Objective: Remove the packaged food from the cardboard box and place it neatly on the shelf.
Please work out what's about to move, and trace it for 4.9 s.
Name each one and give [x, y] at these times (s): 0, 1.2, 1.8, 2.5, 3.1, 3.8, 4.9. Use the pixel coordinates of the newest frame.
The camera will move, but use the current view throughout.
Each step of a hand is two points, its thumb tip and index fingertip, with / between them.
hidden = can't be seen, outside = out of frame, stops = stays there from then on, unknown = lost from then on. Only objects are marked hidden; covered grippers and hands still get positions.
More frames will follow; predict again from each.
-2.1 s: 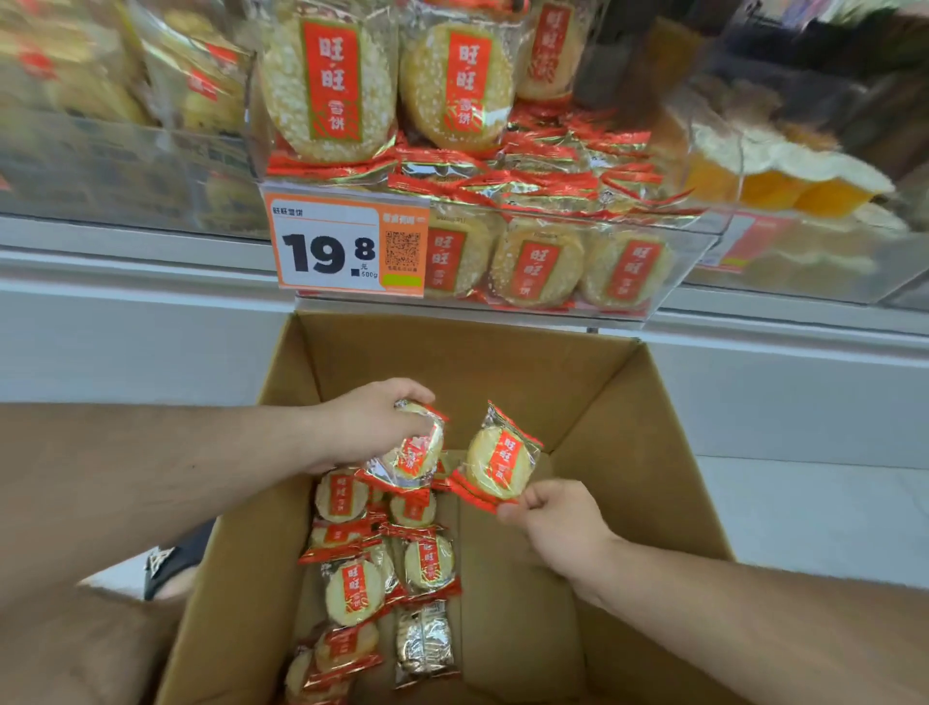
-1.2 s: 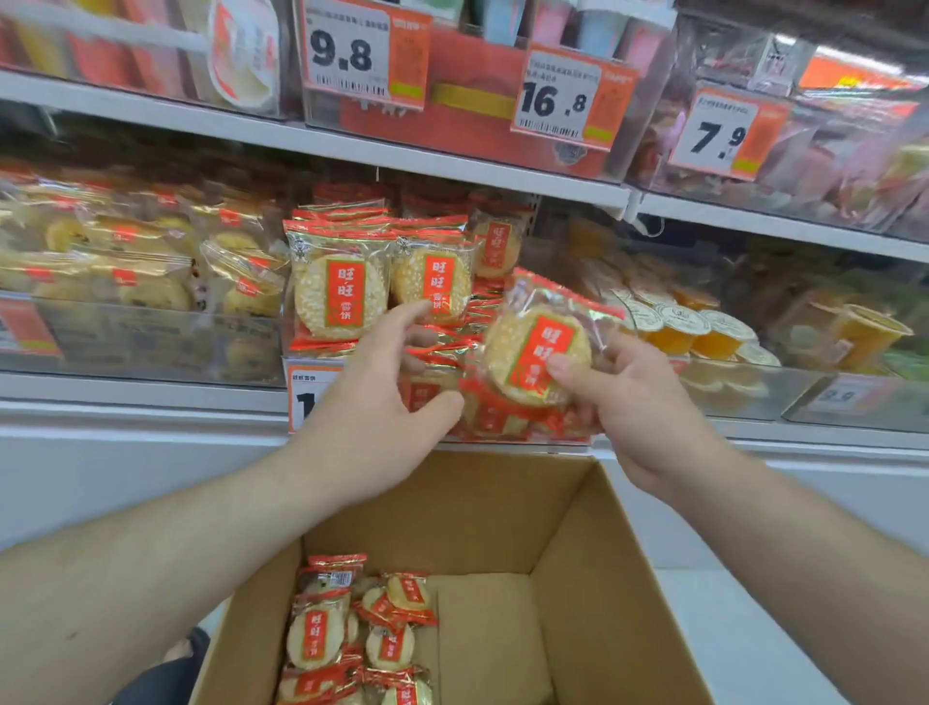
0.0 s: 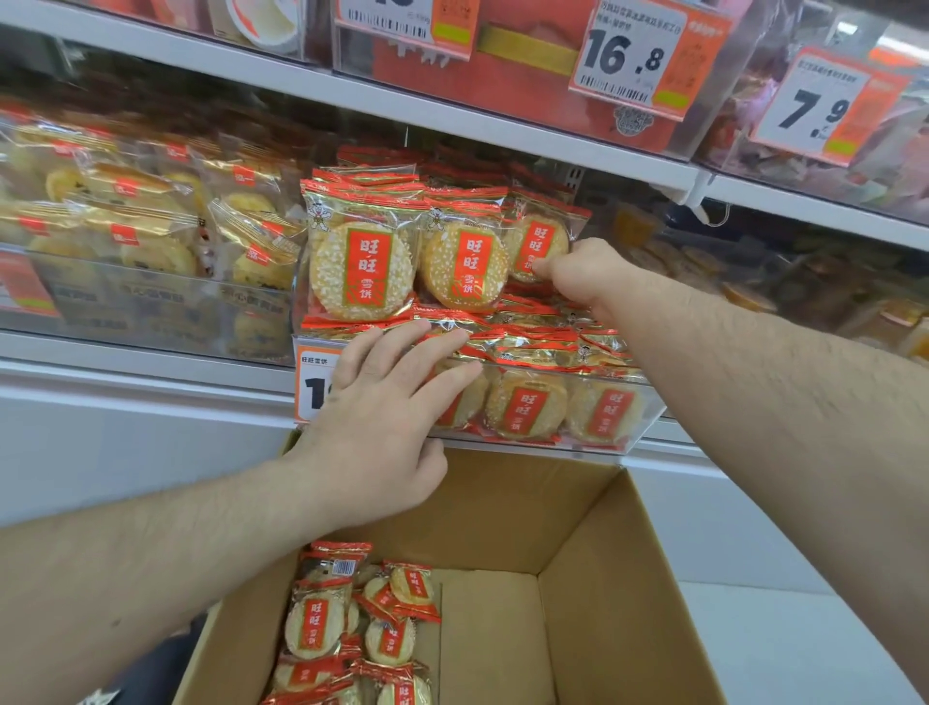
red-trimmed rice cracker packet: [412, 584] [409, 580] [376, 544] [352, 566] [387, 560] hidden hidden
red-trimmed rice cracker packet: [380, 596] [380, 596] [385, 592] [388, 589] [433, 590] [563, 352] [537, 261]
left hand: [431, 441]/[472, 367] [363, 597]/[380, 563] [386, 558]/[379, 484] [341, 574]/[384, 517] [380, 597]/[433, 518] [521, 407]/[487, 249] [452, 442]/[481, 339]
right hand: [530, 257]/[549, 259] [404, 596]/[403, 615] [378, 589]/[372, 585] [366, 595]/[389, 611] [442, 619]/[427, 605] [575, 368]/[558, 348] [525, 258]/[546, 282]

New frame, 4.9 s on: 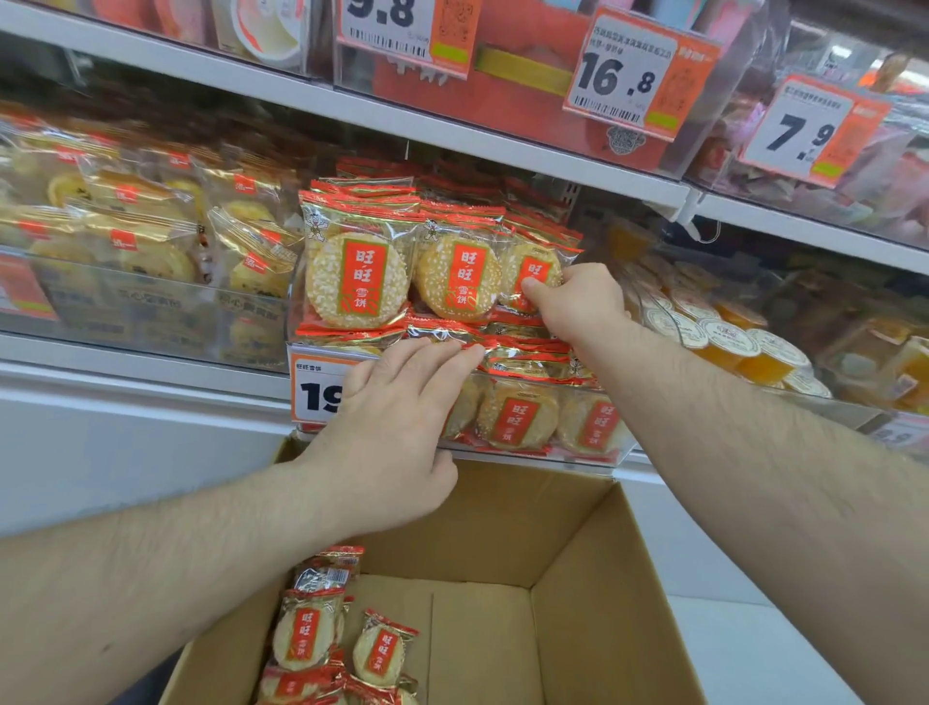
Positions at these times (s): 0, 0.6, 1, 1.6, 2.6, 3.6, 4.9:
red-trimmed rice cracker packet: [379, 653] [379, 653] [379, 653] [389, 635] [352, 584] hidden hidden
red-trimmed rice cracker packet: outside outside outside outside [392, 697] [549, 563] [624, 313]
left hand: [443, 452]/[474, 350] [458, 477]/[504, 427] [354, 617]/[377, 582] [353, 598]/[378, 556] [333, 596]/[380, 536] [536, 590]/[559, 422] [522, 395]/[543, 284]
right hand: [520, 270]/[540, 295] [554, 301]/[570, 290] [432, 602]/[426, 600] [383, 626]/[396, 632] outside/[418, 681] [539, 557]/[543, 518] [620, 334]/[633, 309]

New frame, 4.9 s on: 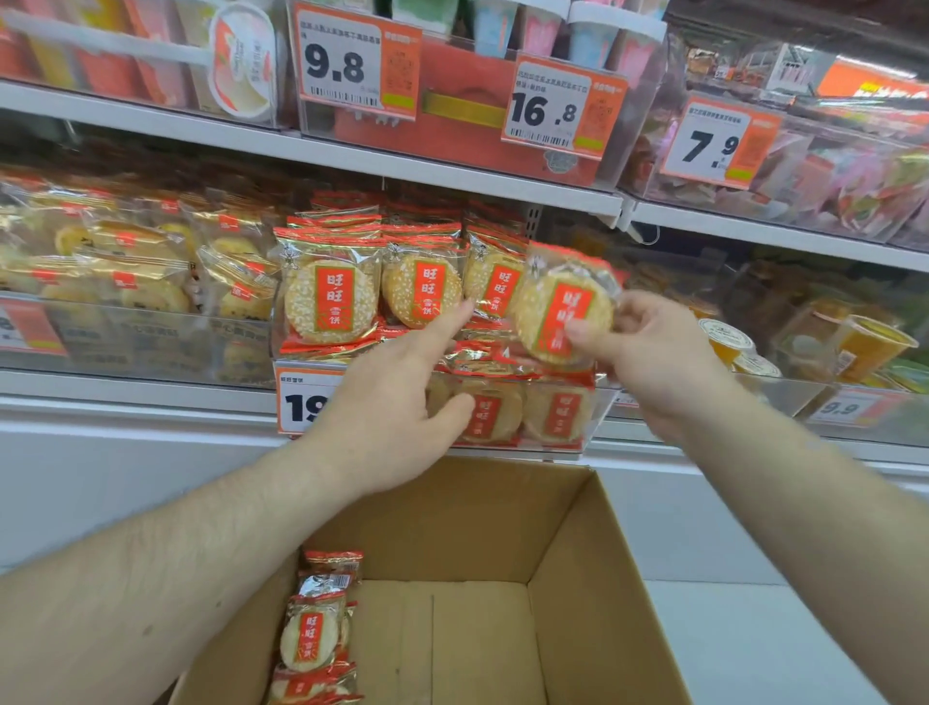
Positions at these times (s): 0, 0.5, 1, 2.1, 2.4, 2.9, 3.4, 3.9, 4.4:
red-trimmed rice cracker packet: [563, 313] [500, 287] [494, 295] hidden hidden [501, 300] stops
red-trimmed rice cracker packet: hidden hidden hidden outside outside [332, 552] [320, 559] [342, 554] hidden
red-trimmed rice cracker packet: outside outside outside outside outside outside outside [424, 629] [486, 511]
left hand: [475, 389]/[484, 293] [422, 434]/[446, 373] [425, 426]/[450, 363] [355, 653]/[378, 638] [356, 628]/[375, 605] [338, 548]/[354, 500] [327, 563]/[351, 513] [334, 555]/[375, 494] [436, 502]/[463, 417]
right hand: [560, 331]/[573, 309] [500, 286]/[514, 281] [490, 307]/[505, 314] outside outside [375, 635]/[376, 581] outside/[344, 703] [425, 608]/[417, 602] [499, 487]/[512, 487]

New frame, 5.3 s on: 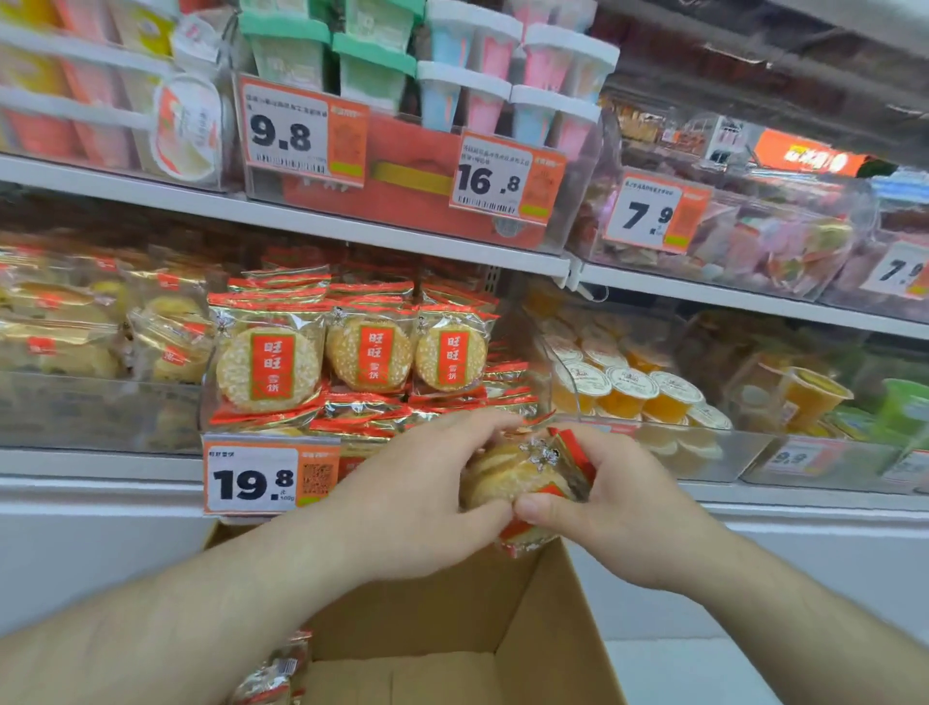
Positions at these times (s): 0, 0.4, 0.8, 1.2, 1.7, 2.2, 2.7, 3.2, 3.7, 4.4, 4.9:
red-trimmed rice cracker packet: [450, 353] [447, 357] [444, 360] [439, 364] [439, 365] [438, 370] [437, 368] [437, 366] [441, 366] [446, 353] hidden
red-trimmed rice cracker packet: [518, 487] [607, 422] [618, 380] [543, 312] [523, 311] [505, 318] [491, 323] [497, 318] stops
left hand: [523, 498]/[540, 407] [507, 359]/[535, 337] [473, 374]/[501, 337] [461, 373]/[478, 333] [472, 376]/[482, 332] [473, 377]/[482, 336] [470, 377]/[484, 337] [474, 374]/[488, 328] [501, 318]/[495, 318] [408, 352]/[413, 353] [300, 392]/[310, 354]
right hand: [508, 499]/[511, 459] [598, 418]/[594, 398] [625, 381]/[599, 368] [546, 335]/[545, 293] [532, 324]/[528, 295] [508, 329]/[499, 304] [491, 304]/[485, 294] [503, 327]/[504, 314] [512, 341]/[514, 332] [402, 478]/[399, 398] [358, 307]/[354, 300]

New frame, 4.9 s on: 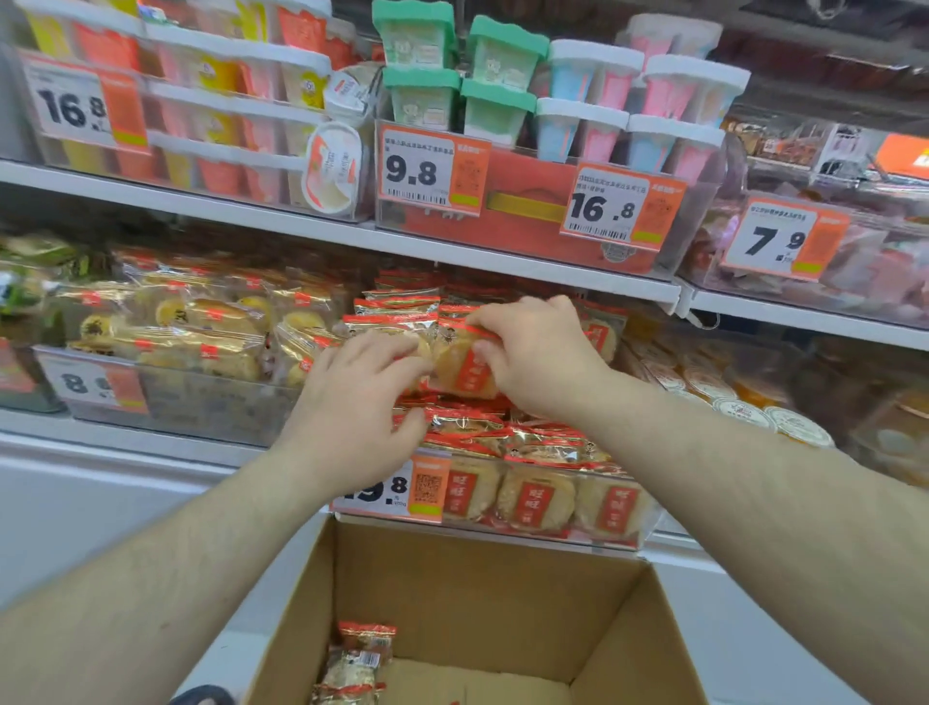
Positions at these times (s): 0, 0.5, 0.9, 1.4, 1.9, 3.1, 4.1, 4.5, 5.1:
red-trimmed rice cracker packet: hidden hidden hidden outside outside [497, 635] [629, 625] [734, 434] [631, 351]
red-trimmed rice cracker packet: hidden hidden hidden outside hidden [566, 601] hidden hidden hidden
left hand: [420, 406]/[426, 371] [458, 427]/[452, 372] [468, 444]/[466, 388] [420, 698]/[441, 661] outside [485, 565]/[517, 555] [608, 587]/[630, 446] [626, 395]/[638, 362] [602, 430]/[592, 399]
right hand: [472, 329]/[466, 322] [470, 351]/[464, 315] [491, 390]/[488, 345] outside outside [564, 636]/[555, 602] [596, 640]/[576, 487] [685, 446]/[706, 400] [643, 361]/[631, 322]

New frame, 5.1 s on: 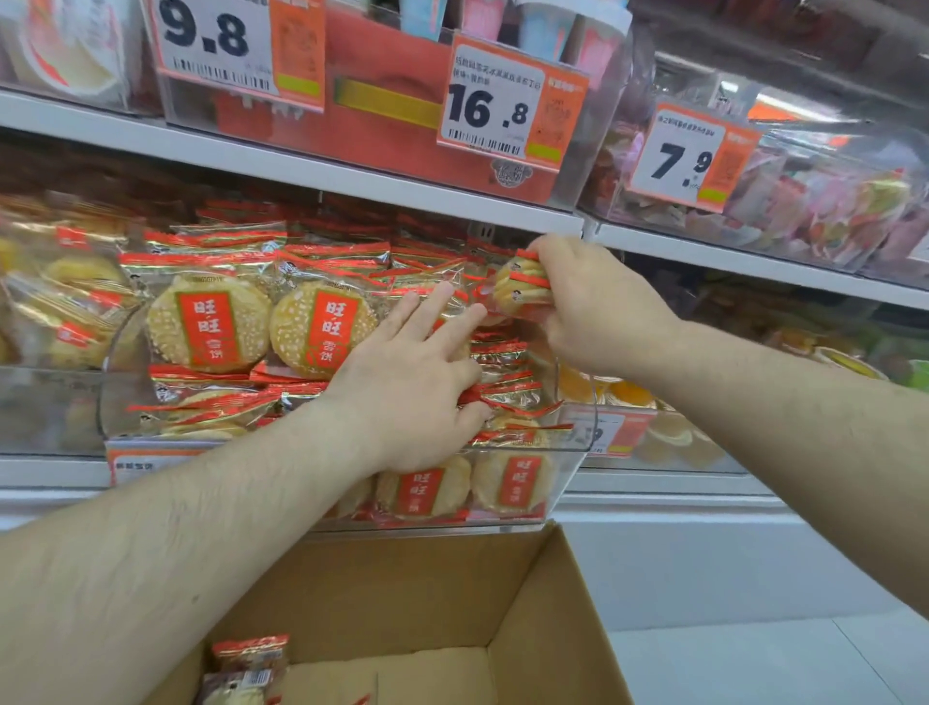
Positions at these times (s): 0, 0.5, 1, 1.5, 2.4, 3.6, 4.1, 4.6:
red-trimmed rice cracker packet: [520, 286] [493, 293] [483, 306] [493, 307] hidden hidden hidden hidden
left hand: [498, 393]/[488, 357] [479, 394]/[480, 357] [475, 394]/[479, 361] [460, 395]/[469, 363] outside outside/[269, 680] outside/[285, 698] outside/[294, 621]
right hand: [545, 308]/[530, 262] [518, 306]/[512, 279] [512, 294]/[508, 287] [489, 353]/[522, 260] outside outside outside outside

